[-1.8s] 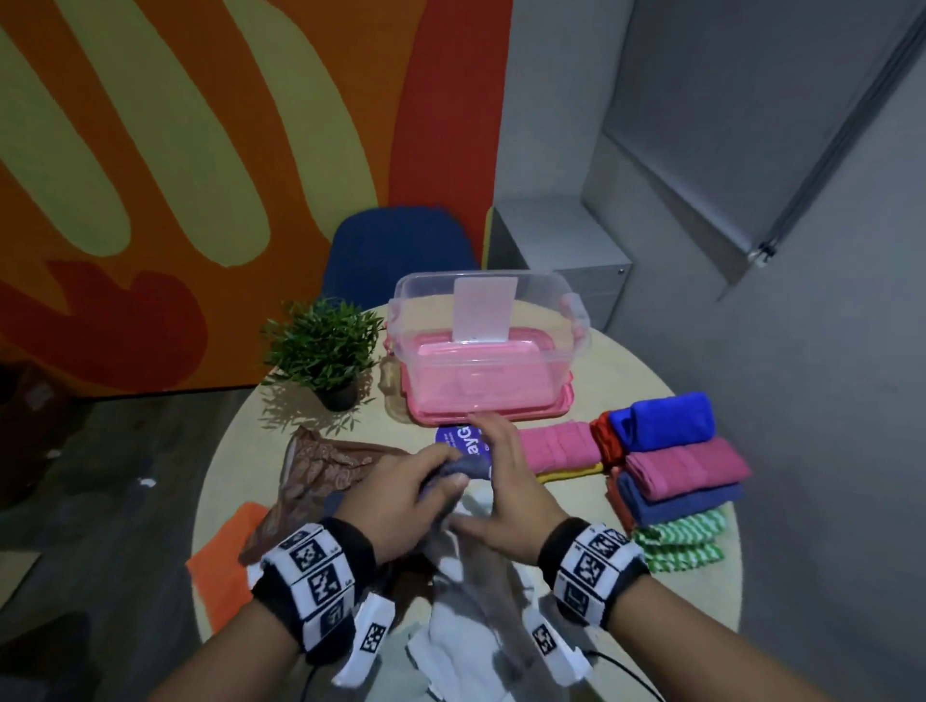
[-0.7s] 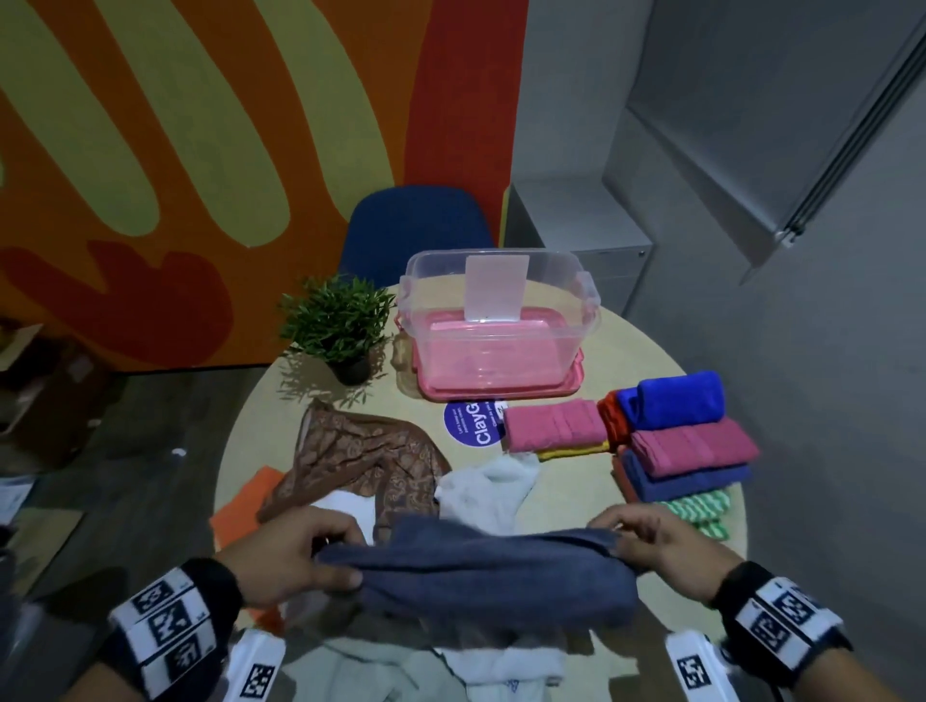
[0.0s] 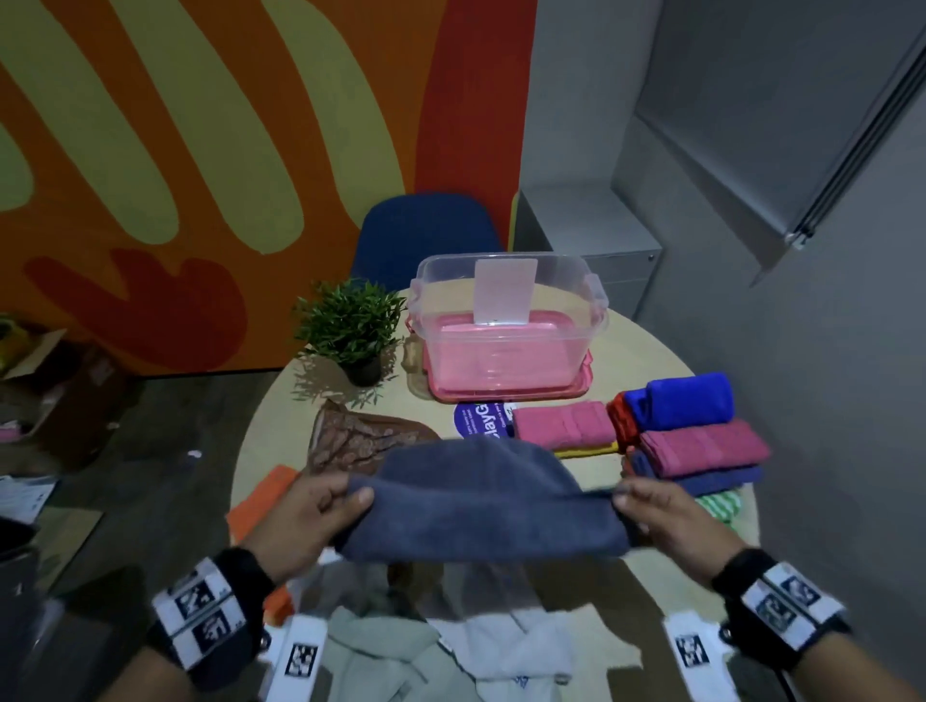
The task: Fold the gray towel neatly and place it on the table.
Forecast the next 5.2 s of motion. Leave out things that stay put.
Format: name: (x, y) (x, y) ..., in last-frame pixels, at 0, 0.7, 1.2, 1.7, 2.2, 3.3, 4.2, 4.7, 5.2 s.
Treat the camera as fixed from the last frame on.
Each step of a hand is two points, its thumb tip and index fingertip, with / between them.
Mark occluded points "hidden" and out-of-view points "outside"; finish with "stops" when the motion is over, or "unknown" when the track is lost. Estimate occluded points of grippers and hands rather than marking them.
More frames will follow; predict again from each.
gray towel: (485, 507) (479, 566) (476, 563) (484, 551) (596, 426) (615, 560) (621, 567) (613, 569) (601, 565)
left hand: (379, 487)/(390, 492) (391, 527)/(380, 511) (382, 547)/(375, 550) (396, 493)/(417, 467) (569, 413)/(581, 385) (580, 544)/(573, 481) (582, 578)/(583, 567) (570, 549)/(566, 537) (579, 520)/(573, 519)
right hand: (607, 499)/(606, 512) (571, 542)/(577, 523) (554, 582)/(576, 554) (547, 546)/(552, 493) (651, 412)/(645, 391) (656, 568)/(669, 513) (666, 571)/(671, 576) (663, 571)/(665, 543) (638, 599)/(625, 588)

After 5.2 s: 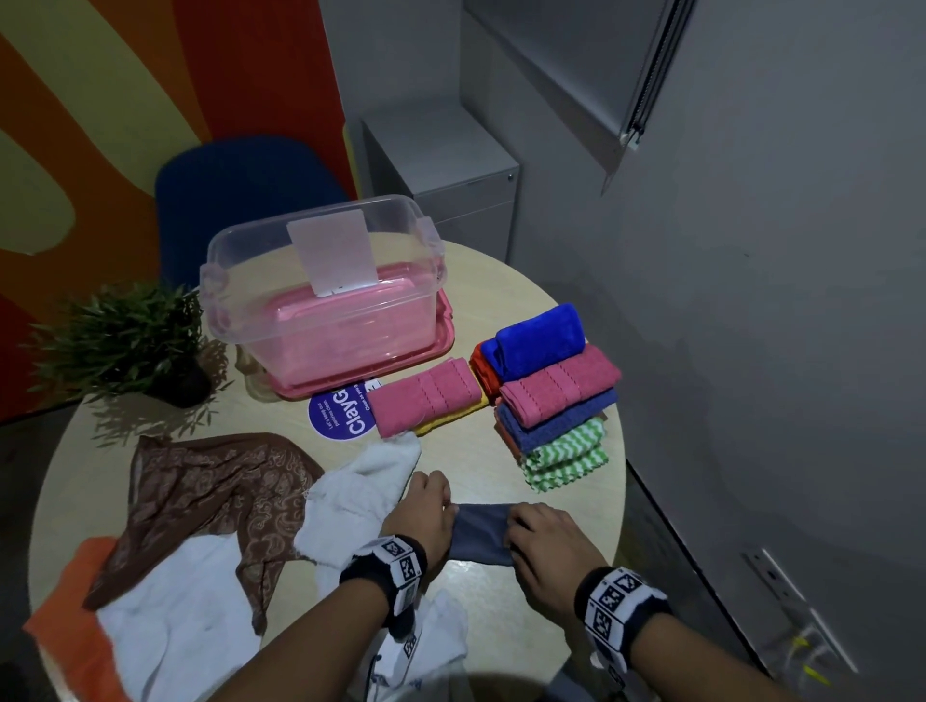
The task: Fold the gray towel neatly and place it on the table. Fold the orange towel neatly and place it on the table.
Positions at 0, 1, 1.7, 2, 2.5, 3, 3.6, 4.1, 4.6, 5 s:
gray towel: (483, 533) (448, 471) (438, 453) (435, 465) stops
orange towel: (72, 615) (72, 615) (72, 615) (72, 615) (72, 615) (91, 616) (94, 613) (2, 592) (115, 564) (203, 521)
left hand: (454, 495)/(448, 497) (414, 513)/(406, 466) (375, 507)/(387, 481) (204, 596)/(187, 571) (137, 654)/(104, 630) (124, 646)/(114, 655) (134, 639)/(106, 646) (5, 563)/(2, 545) (87, 478)/(115, 474) (158, 511)/(155, 504)
right hand: (519, 559)/(507, 550) (480, 520)/(462, 464) (453, 498)/(442, 464) (382, 585)/(355, 545) (359, 646)/(307, 593) (359, 649)/(308, 591) (356, 646)/(304, 592) (352, 636)/(307, 585) (154, 485)/(82, 367) (256, 434)/(258, 423)

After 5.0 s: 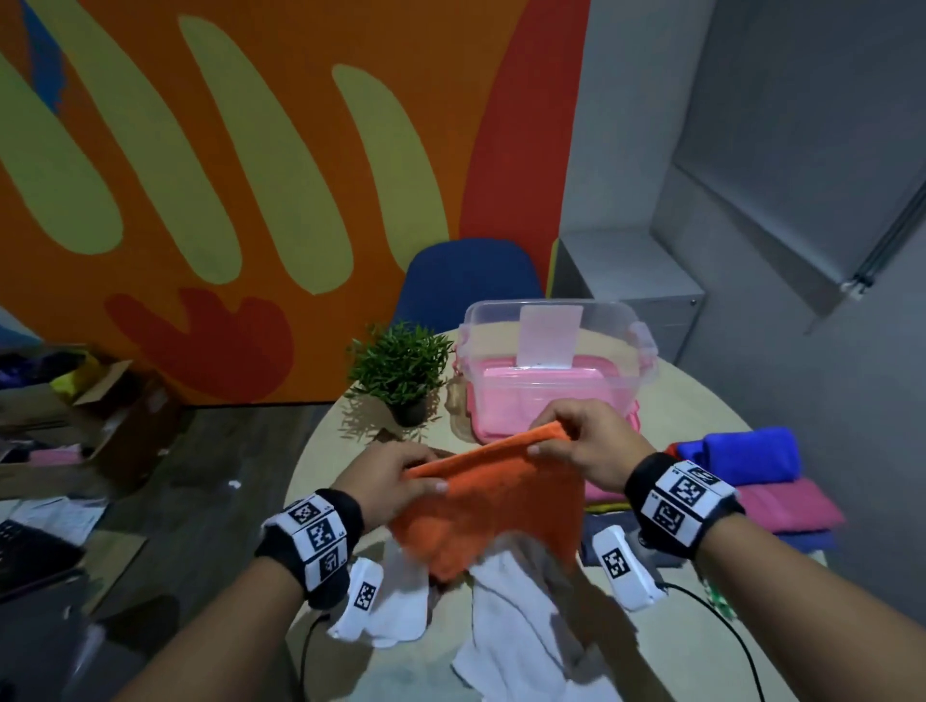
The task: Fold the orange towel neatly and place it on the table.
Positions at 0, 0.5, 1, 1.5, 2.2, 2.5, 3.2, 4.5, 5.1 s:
orange towel: (492, 499) (499, 579) (496, 640) (499, 642) (519, 628) (515, 572) (514, 538) (519, 597) (601, 530)
left hand: (447, 484)/(442, 479) (404, 490)/(403, 487) (403, 655)/(415, 652) (422, 619)/(428, 613) (503, 600)/(491, 584) (537, 554)/(521, 508) (444, 474)/(466, 467) (462, 555)/(456, 539) (572, 530)/(574, 489)
right hand: (528, 450)/(533, 441) (580, 481)/(581, 475) (591, 652)/(582, 651) (570, 635)/(577, 582) (560, 575)/(568, 578) (531, 536)/(519, 504) (576, 474)/(561, 467) (580, 600)/(574, 562) (626, 514)/(614, 495)

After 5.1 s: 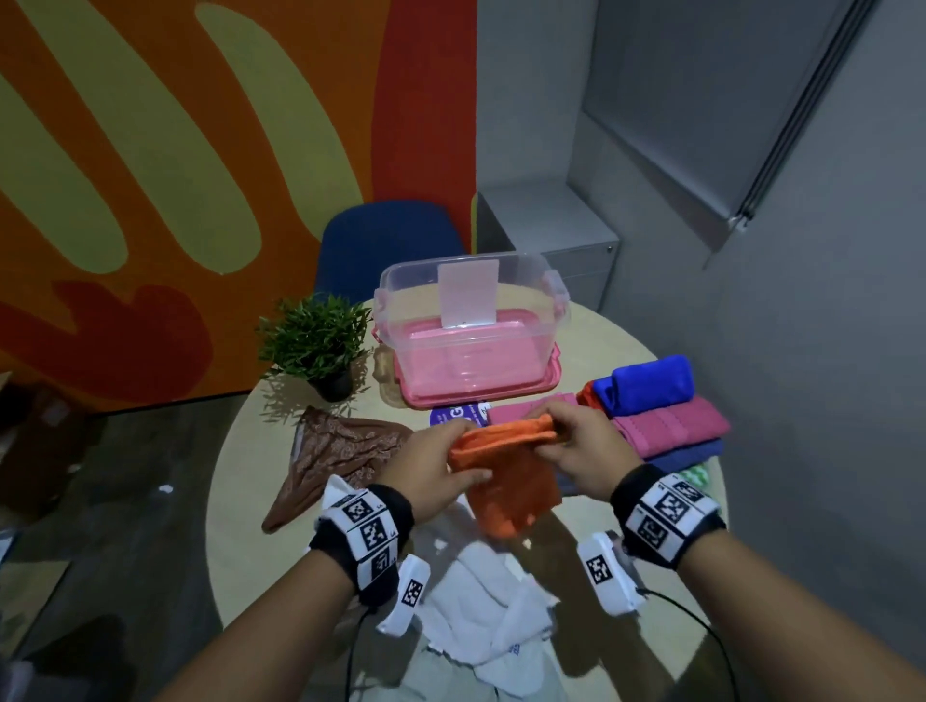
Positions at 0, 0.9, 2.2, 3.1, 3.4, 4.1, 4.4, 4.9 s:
orange towel: (506, 470) (600, 566) (612, 557) (607, 555) (637, 557) (700, 494) (695, 485) (692, 516)
green and white zigzag towel: (694, 476) (694, 476) (694, 476) (694, 476) (694, 476) (694, 476) (685, 482) (670, 491)
left hand: (489, 475)/(488, 437) (563, 550)/(548, 532) (606, 581)/(586, 551) (570, 540)/(566, 531) (585, 553)/(594, 538) (650, 493)/(640, 498) (643, 484)/(627, 496) (651, 514)/(625, 507)
right hand: (539, 452)/(525, 436) (620, 566)/(627, 524) (637, 576)/(628, 565) (622, 563)/(624, 548) (646, 584)/(651, 569) (705, 482)/(699, 472) (695, 471)/(707, 472) (707, 528)/(694, 504)

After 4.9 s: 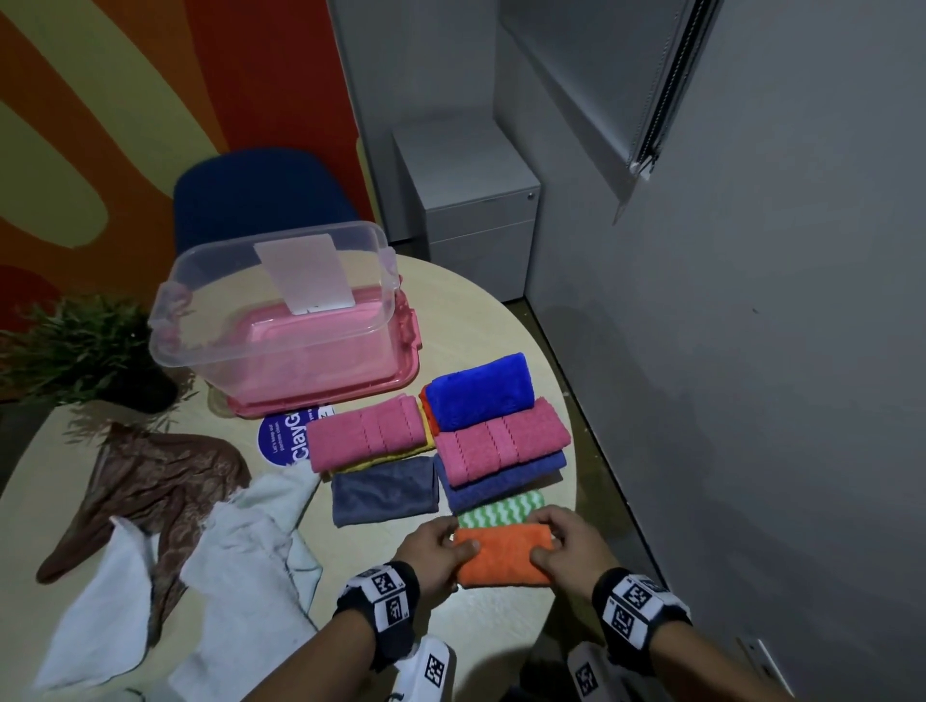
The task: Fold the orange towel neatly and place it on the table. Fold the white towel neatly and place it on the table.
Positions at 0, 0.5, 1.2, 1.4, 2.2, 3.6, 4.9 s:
orange towel: (503, 556) (450, 598) (446, 567) (446, 557) (458, 530) (170, 671) (170, 671)
small white towel: (103, 611) (103, 611) (103, 611) (103, 611) (103, 611) (95, 585) (71, 523)
green and white zigzag towel: (502, 514) (469, 536) (476, 576) (476, 575) (477, 549) stops
left hand: (480, 541)/(464, 526) (443, 562)/(418, 545) (437, 542)/(422, 536) (437, 544)/(423, 538) (442, 514)/(428, 526) (140, 599)/(116, 594) outside
right hand: (536, 557)/(526, 528) (508, 580)/(498, 559) (511, 546)/(514, 525) (507, 536)/(511, 523) (507, 509)/(520, 523) (258, 597)/(253, 610) (179, 514)/(141, 518)

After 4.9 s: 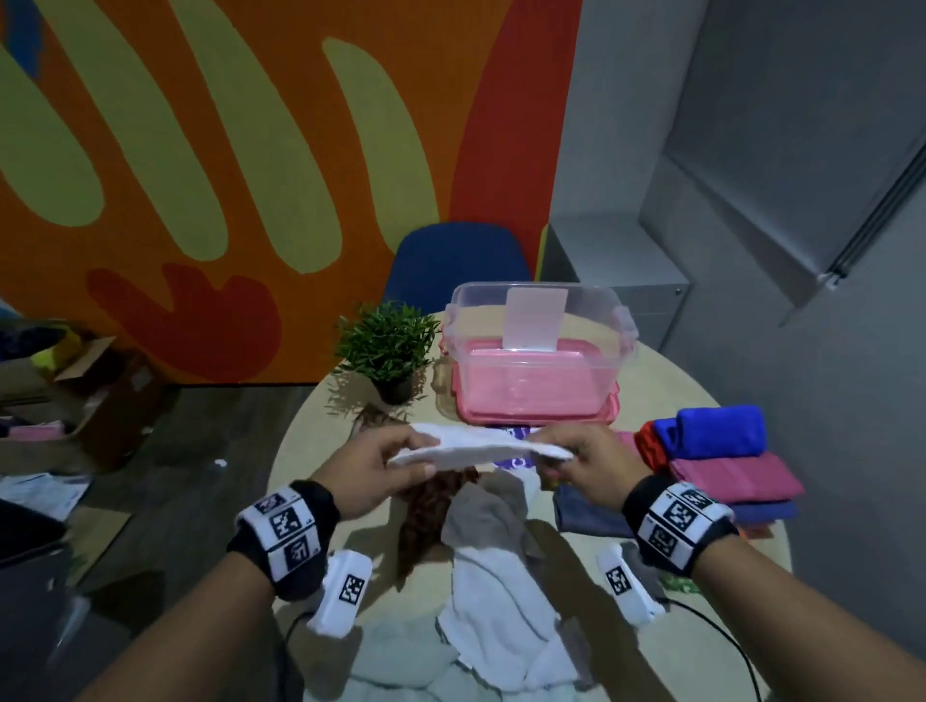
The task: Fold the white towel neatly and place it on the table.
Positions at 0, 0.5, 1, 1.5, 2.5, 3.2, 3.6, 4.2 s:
small white towel: (477, 446) (485, 596) (484, 595) (500, 463) (516, 584) (516, 574) (511, 561) (515, 556)
left hand: (431, 469)/(421, 470) (434, 582)/(431, 576) (435, 590)/(431, 562) (490, 467)/(498, 436) (495, 574)/(476, 556) (487, 576)/(496, 561) (484, 545)/(472, 559) (487, 544)/(482, 547)
right hand: (538, 460)/(521, 455) (541, 572)/(552, 581) (528, 571)/(535, 548) (518, 488)/(517, 446) (546, 591)/(563, 604) (541, 600)/(539, 586) (535, 552)/(541, 559) (535, 558)/(546, 558)

